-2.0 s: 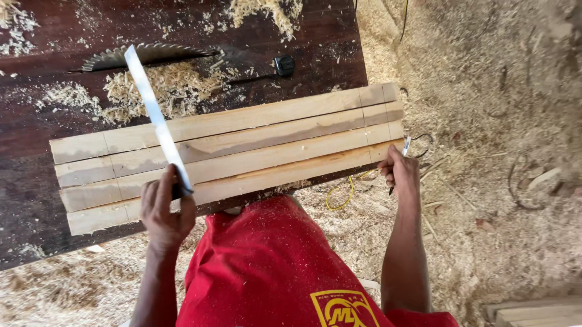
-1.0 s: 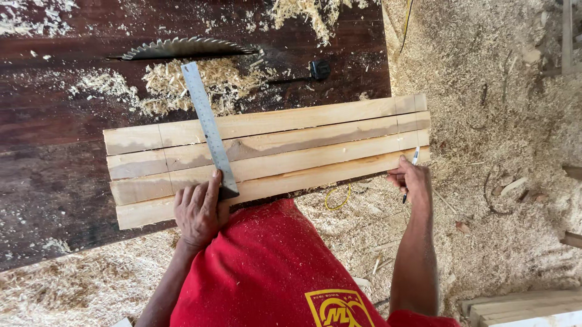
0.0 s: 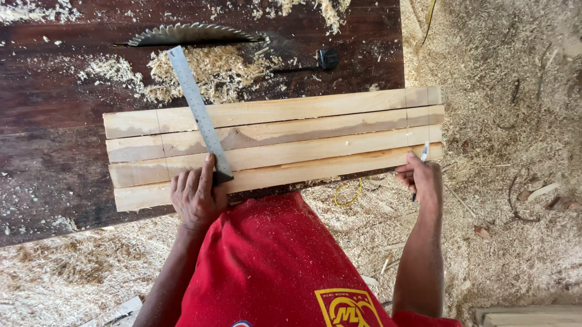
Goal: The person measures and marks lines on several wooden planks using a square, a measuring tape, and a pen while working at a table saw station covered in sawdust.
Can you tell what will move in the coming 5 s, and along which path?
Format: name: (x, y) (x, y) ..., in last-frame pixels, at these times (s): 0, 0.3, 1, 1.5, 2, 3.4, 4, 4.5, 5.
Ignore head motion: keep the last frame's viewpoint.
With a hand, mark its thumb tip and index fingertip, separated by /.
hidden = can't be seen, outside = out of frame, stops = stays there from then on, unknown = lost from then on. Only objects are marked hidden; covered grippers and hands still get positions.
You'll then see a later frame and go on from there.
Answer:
metal try square with black handle: (200, 115) (200, 115) (198, 114) (195, 114) (194, 121) (79, 151) (84, 147) (80, 150) (78, 152)
ballpoint pen: (422, 163) (423, 152) (424, 147) (418, 145) (384, 150) (325, 120) (307, 135) (281, 148) (283, 150)
left hand: (215, 181)/(209, 153) (217, 180)/(210, 153) (217, 179)/(210, 154) (213, 180)/(208, 154) (211, 185)/(202, 160) (41, 162)/outside (45, 159)/outside (38, 160)/(1, 144) (38, 165)/outside
right hand: (412, 154)/(404, 168) (417, 157)/(421, 160) (414, 150)/(424, 144) (406, 151)/(421, 145) (368, 157)/(383, 154) (314, 130)/(321, 129) (289, 133)/(292, 133) (258, 143)/(265, 142) (262, 145)/(269, 144)

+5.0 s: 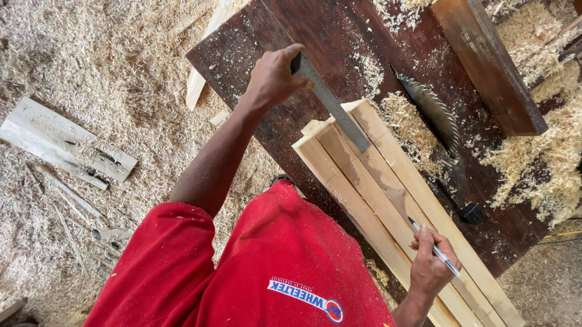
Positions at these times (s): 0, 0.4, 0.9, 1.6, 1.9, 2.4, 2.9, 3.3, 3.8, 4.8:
ballpoint pen: (435, 247) (433, 246) (430, 241) (372, 173) (364, 165) (363, 168) (363, 168) (363, 167) (439, 236) (434, 257)
left hand: (309, 81)/(304, 50) (310, 74)/(308, 48) (307, 72)/(305, 58) (310, 77)/(304, 53) (307, 76)/(304, 54) (310, 76)/(306, 52) (308, 75)/(307, 51) (308, 76)/(306, 53) (305, 85)/(298, 56) (305, 93)/(300, 67)
right hand: (426, 228)/(424, 230) (425, 227)/(422, 229) (418, 221)/(419, 222) (360, 156)/(360, 153) (353, 150)/(354, 150) (352, 151)/(355, 151) (352, 151)/(354, 151) (353, 151)/(354, 151) (432, 213)/(432, 214) (429, 238)/(431, 237)

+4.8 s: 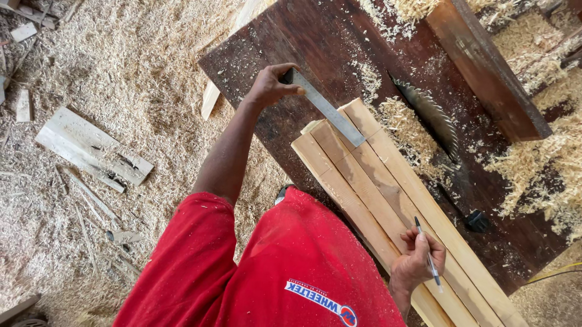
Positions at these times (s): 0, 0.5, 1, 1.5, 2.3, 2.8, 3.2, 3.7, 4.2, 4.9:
metal try square with black handle: (324, 107) (324, 107) (321, 107) (316, 115) (354, 81) (349, 80) (356, 89) stops
ballpoint pen: (428, 254) (428, 250) (428, 250) (427, 256) (428, 256) (324, 251) (303, 246) (304, 243) (315, 198) (339, 134)
left hand: (302, 92)/(299, 69) (301, 93)/(295, 68) (297, 96)/(290, 73) (287, 114)/(278, 108) (320, 86)/(323, 82) (336, 70)/(353, 74) (344, 75)/(353, 82) stops
right hand: (424, 235)/(425, 234) (423, 232)/(425, 231) (424, 232)/(425, 231) (420, 236)/(421, 235) (425, 237)/(423, 237) (332, 238)/(334, 237) (314, 233)/(315, 234) (315, 229)/(312, 227) (327, 182)/(326, 182) (351, 122)/(347, 124)

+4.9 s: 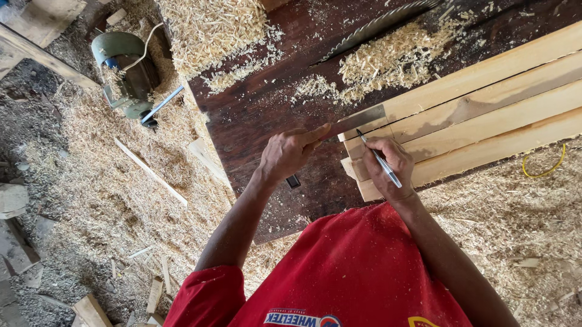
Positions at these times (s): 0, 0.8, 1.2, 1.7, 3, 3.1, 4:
metal try square with black handle: (338, 127) (306, 124) (248, 163) (373, 220) (374, 146) (374, 146) (377, 156)
ballpoint pen: (379, 159) (379, 161) (393, 166) (455, 199) (388, 71) (387, 70) (394, 78)
left hand: (318, 138)/(327, 128) (287, 149)/(289, 135) (265, 197)/(251, 179) (371, 218)/(367, 205) (388, 193)/(390, 190) (386, 193)/(390, 190) (389, 197)/(393, 198)
right hand: (370, 142)/(369, 146) (367, 144)/(370, 146) (374, 160)/(376, 179) (431, 206)/(423, 194) (376, 99)/(368, 95) (375, 97)/(369, 95) (377, 80)/(370, 92)

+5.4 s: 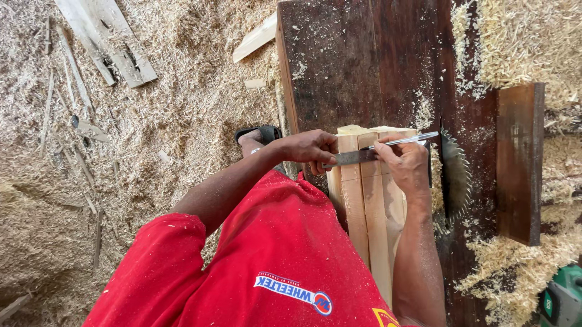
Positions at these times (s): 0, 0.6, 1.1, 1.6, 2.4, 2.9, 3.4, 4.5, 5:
metal try square with black handle: (366, 155) (381, 153) (394, 161) (408, 235) outside outside outside outside outside
ballpoint pen: (403, 141) (457, 131) (486, 160) (443, 276) outside outside outside outside outside
wooden plank with knot and orange-streaked edge: (355, 224) (355, 224) (355, 224) (355, 224) (355, 224) (358, 301) (354, 292) (365, 297) (345, 323)
left hand: (334, 161)/(330, 159) (335, 160)/(330, 159) (347, 177)/(344, 176) (369, 197)/(365, 197) (366, 160)/(408, 129) (363, 162)/(370, 122) (362, 157)/(341, 134) (350, 146)/(331, 132) (317, 156)/(307, 155)
right hand: (379, 144)/(378, 143) (431, 134)/(427, 134) (474, 171)/(470, 160) (416, 258)/(419, 264) outside outside outside outside outside

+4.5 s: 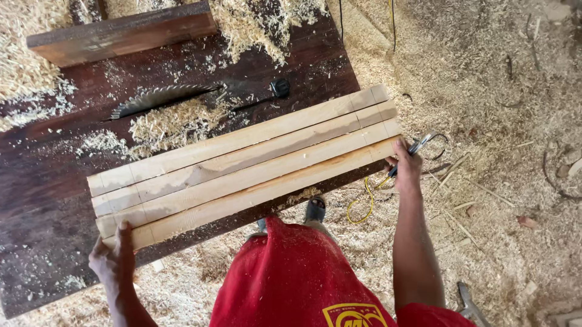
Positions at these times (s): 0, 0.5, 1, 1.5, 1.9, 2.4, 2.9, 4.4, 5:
metal try square with black handle: (411, 152) (415, 177) (467, 155) (468, 147) (454, 147) (418, 180) (321, 126) (352, 129) (354, 129)
ballpoint pen: (421, 144) (424, 172) (486, 152) (481, 140) (454, 173) (390, 176) (419, 197) (450, 163) (453, 164)
wooden plank with knot and orange-streaked edge: (264, 193) (293, 207) (292, 186) (263, 148) (319, 155) stops
left hand: (124, 224)/(122, 239) (136, 260)/(142, 265) (74, 263)/(74, 267) (108, 201)/(68, 200) (291, 179)/(273, 150) (374, 210)/(375, 170) (280, 100)/(281, 85) (331, 94)/(331, 79) (340, 93)/(333, 80)
right hand: (401, 141)/(397, 143) (405, 169)/(402, 174) (452, 146)/(450, 141) (446, 142)/(436, 148) (424, 165)/(409, 168) (385, 181)/(362, 165) (410, 199)/(391, 197) (464, 157)/(442, 160) (451, 157)/(444, 157)

